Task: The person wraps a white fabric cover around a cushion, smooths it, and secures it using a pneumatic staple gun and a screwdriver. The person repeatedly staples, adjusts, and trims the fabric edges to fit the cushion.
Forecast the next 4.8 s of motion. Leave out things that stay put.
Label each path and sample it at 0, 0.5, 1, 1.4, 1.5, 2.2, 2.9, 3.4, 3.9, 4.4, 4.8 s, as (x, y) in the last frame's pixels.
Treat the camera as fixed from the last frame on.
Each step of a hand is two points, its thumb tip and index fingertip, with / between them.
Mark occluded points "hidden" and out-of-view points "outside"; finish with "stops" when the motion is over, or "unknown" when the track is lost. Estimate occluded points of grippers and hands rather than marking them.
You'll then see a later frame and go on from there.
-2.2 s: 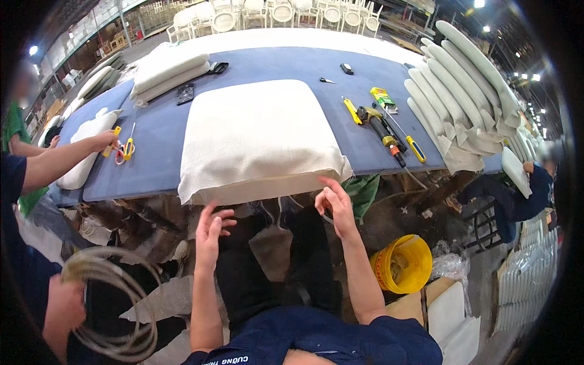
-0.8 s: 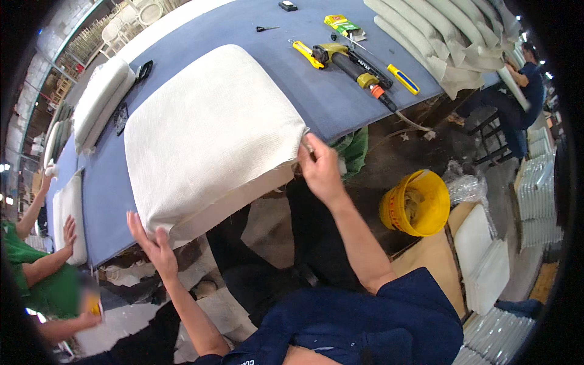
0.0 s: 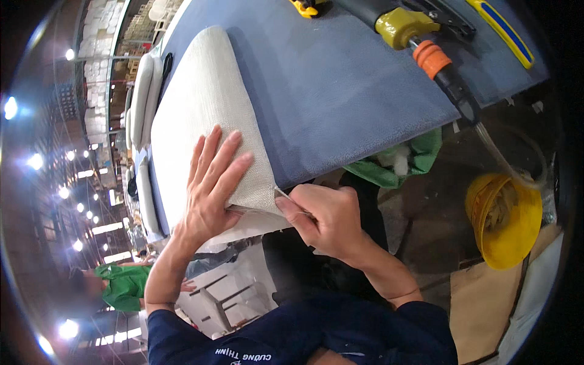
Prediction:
white fabric-covered cushion: (208, 137) (207, 128) (210, 150) (204, 154) (205, 158) (214, 152) (187, 189) (184, 194) (195, 180) (187, 184) (188, 184)
left hand: (253, 202)/(253, 153) (254, 209)/(274, 165) (267, 175)/(281, 144) (295, 165)/(304, 142) (299, 164)/(307, 139) (325, 150)/(338, 120) (205, 242)/(191, 228) (202, 231)/(192, 220) (217, 249)/(220, 235) (190, 249)/(202, 251) (191, 242)/(206, 247)
right hand: (279, 202)/(299, 209) (288, 203)/(308, 218) (262, 215)/(277, 212) (259, 221)/(267, 236) (251, 223)/(260, 231) (261, 234)/(261, 228) (246, 227)/(257, 212) (241, 244)/(248, 247) (284, 221)/(285, 192) (289, 161)/(292, 174) (308, 163)/(322, 192)

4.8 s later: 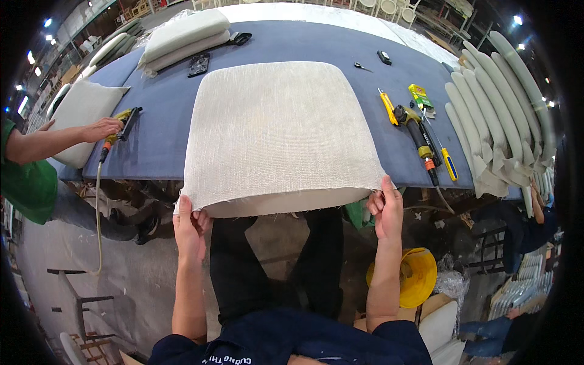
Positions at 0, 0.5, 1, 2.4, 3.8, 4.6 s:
white fabric-covered cushion: (278, 137) (278, 135) (286, 132) (269, 121) (275, 133) (279, 132)
left hand: (184, 195)/(198, 212) (192, 199)/(201, 212) (174, 196)/(175, 211) (183, 239)/(173, 220) (300, 161)/(302, 131) (318, 147)/(331, 106)
right hand: (388, 176)/(380, 194) (317, 197)/(307, 203) (293, 183)/(281, 212) (306, 175)/(303, 188) (296, 188)/(291, 204) (291, 189)/(290, 205)

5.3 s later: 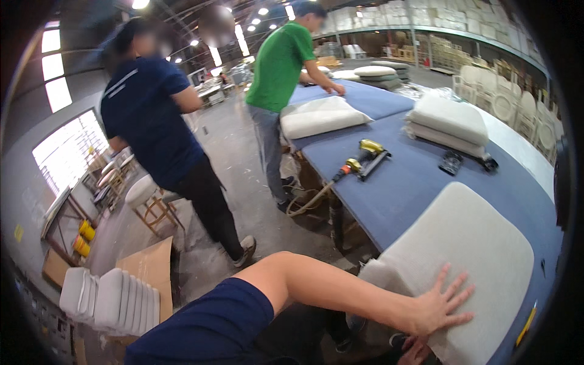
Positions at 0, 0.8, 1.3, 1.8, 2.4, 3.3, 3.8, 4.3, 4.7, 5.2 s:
white fabric-covered cushion: (461, 274) (465, 277) (456, 293) (459, 300) (468, 289) (477, 305) (479, 290) (464, 283) (453, 286) (460, 287)
yellow and black pneumatic staple gun: hidden hidden outside (404, 358) hidden hidden hidden hidden hidden hidden
left hand: (429, 338)/(470, 314) (447, 331)/(478, 319) (432, 327)/(467, 319) (429, 314)/(466, 318) (423, 321)/(449, 318) (457, 358)/(477, 344) (454, 358)/(475, 348) (529, 212)/(526, 208) (541, 203)/(539, 192) (537, 208)/(539, 191)

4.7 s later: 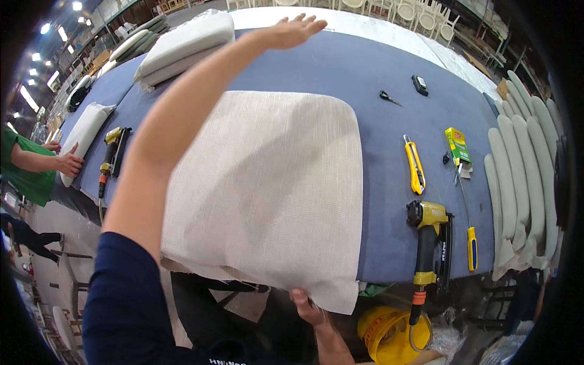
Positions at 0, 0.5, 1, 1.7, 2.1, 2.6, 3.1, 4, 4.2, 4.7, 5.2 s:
white fabric-covered cushion: (269, 192) (273, 190) (262, 184) (278, 196) (254, 210) (230, 204) (209, 200) (238, 191) (213, 245) (226, 239) (219, 231)
yellow and black pneumatic staple gun: (429, 245) (429, 245) (429, 245) (429, 245) (433, 241) (429, 281) (327, 276) (418, 286) (437, 286) (430, 234) (426, 238)
left hand: (323, 45)/(320, 37) (322, 53)/(320, 37) (350, 114)/(348, 106) (276, 275)/(316, 258) (300, 244)/(335, 225) (309, 236)/(338, 215) (292, 237)/(321, 210) (336, 285)/(345, 274) (225, 299)/(212, 280) (200, 281)/(170, 257) (154, 293)/(167, 294)
right hand: (284, 295)/(289, 282) (287, 289)/(289, 290) (290, 278)/(289, 280) (280, 281)/(290, 262) (402, 237)/(427, 229) (402, 291)/(429, 269) (301, 284)/(312, 275) (405, 227)/(421, 209) (429, 280)/(443, 266) (429, 208)/(437, 200) (346, 205)/(346, 180)

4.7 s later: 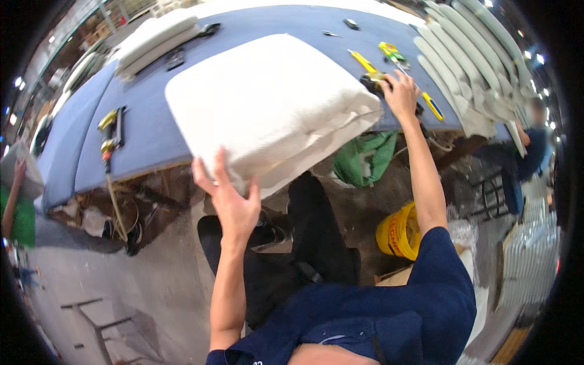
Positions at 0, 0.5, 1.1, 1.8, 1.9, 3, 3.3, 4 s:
white fabric-covered cushion: (266, 109) (252, 119) (250, 120) (260, 114) (262, 114) (263, 108) (269, 109) (274, 113)
left hand: (243, 179)/(218, 148) (202, 207)/(214, 207) (236, 197)/(231, 195) (228, 207)/(232, 213) (227, 207)/(231, 213) (185, 72)/(180, 71) (187, 55)/(182, 52) (222, 42)/(224, 40)
right hand: (383, 81)/(386, 76) (330, 87)/(323, 74) (312, 102)/(311, 85) (278, 163)/(264, 180) (279, 164)/(265, 181) (266, 172)/(264, 193) (269, 176)/(267, 195) (270, 180)/(272, 200)

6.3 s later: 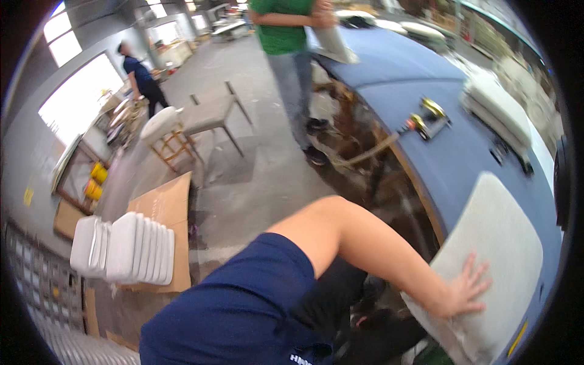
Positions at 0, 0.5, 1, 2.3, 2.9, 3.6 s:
white fabric-covered cushion: (484, 274) (474, 283) (473, 279) (475, 252) stops
left hand: (455, 315)/(482, 306) (444, 297)/(479, 303) (444, 292)/(480, 296) (372, 355)/(393, 345) outside (405, 356)/(423, 353)

